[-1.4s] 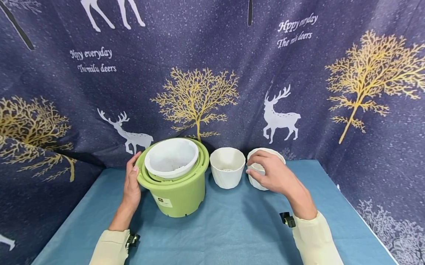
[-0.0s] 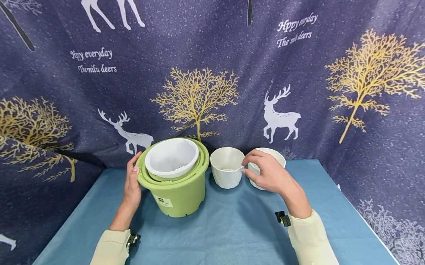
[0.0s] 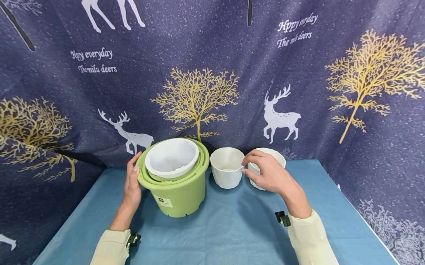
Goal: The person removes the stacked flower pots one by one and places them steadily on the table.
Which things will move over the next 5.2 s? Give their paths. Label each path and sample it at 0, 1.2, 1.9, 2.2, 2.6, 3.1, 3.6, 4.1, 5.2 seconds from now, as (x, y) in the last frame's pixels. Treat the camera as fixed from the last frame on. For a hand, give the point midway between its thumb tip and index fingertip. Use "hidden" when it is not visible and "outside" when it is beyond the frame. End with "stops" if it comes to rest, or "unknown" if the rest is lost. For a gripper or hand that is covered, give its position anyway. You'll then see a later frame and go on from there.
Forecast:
right hand: (242, 169) (232, 168) (228, 169) (226, 168) (223, 168) (218, 168) (213, 168) (208, 167) (201, 165)

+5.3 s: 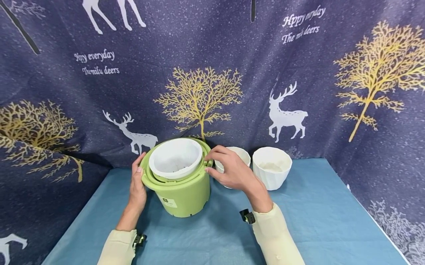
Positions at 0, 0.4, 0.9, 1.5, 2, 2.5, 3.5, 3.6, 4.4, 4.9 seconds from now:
right hand: (204, 166) (200, 165) (196, 164) (190, 165) (185, 166) (178, 168) (175, 175) (176, 175) stops

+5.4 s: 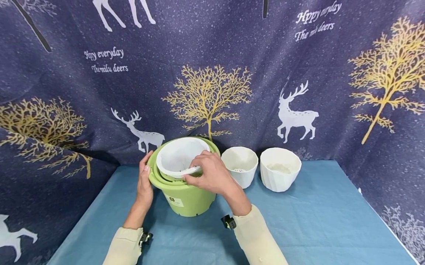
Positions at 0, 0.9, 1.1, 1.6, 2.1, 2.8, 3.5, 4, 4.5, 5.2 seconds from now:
right hand: (186, 176) (187, 175) (186, 175) (184, 175) (184, 175) (184, 173) (184, 170) (184, 169) stops

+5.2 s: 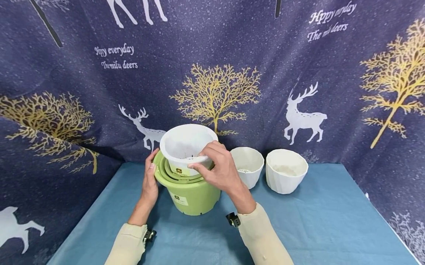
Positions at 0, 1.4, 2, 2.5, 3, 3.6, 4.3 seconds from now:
white plastic flower pot with yellow-green label: (189, 150) (192, 142) (196, 139) (199, 138) (206, 137) (213, 137) (223, 141)
right hand: (194, 166) (198, 163) (202, 161) (205, 161) (212, 161) (218, 161) (228, 166)

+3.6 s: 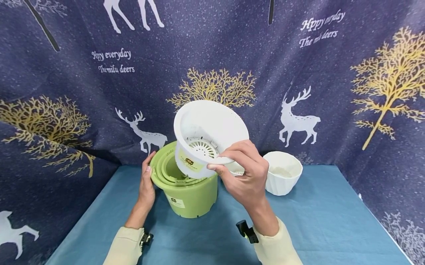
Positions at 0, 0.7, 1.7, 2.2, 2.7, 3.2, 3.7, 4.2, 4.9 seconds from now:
white plastic flower pot with yellow-green label: (209, 139) (219, 143) (231, 149) (240, 152) (243, 154) (249, 152) (257, 147) (267, 143) (276, 141)
right hand: (213, 162) (223, 167) (237, 173) (247, 177) (250, 179) (256, 175) (265, 170) (275, 166) (285, 160)

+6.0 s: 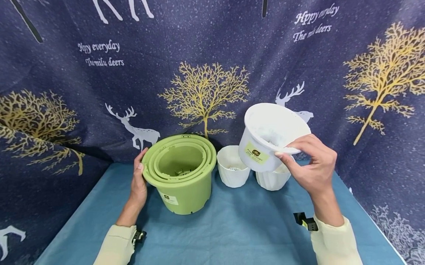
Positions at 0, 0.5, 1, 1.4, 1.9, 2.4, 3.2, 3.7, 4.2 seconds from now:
white plastic flower pot with yellow-green label: (273, 138) (278, 138) (282, 138) (287, 137) (291, 136) (297, 136) (302, 136) (305, 137) (306, 138)
right hand: (282, 152) (285, 149) (289, 147) (295, 145) (298, 144) (304, 144) (311, 142) stops

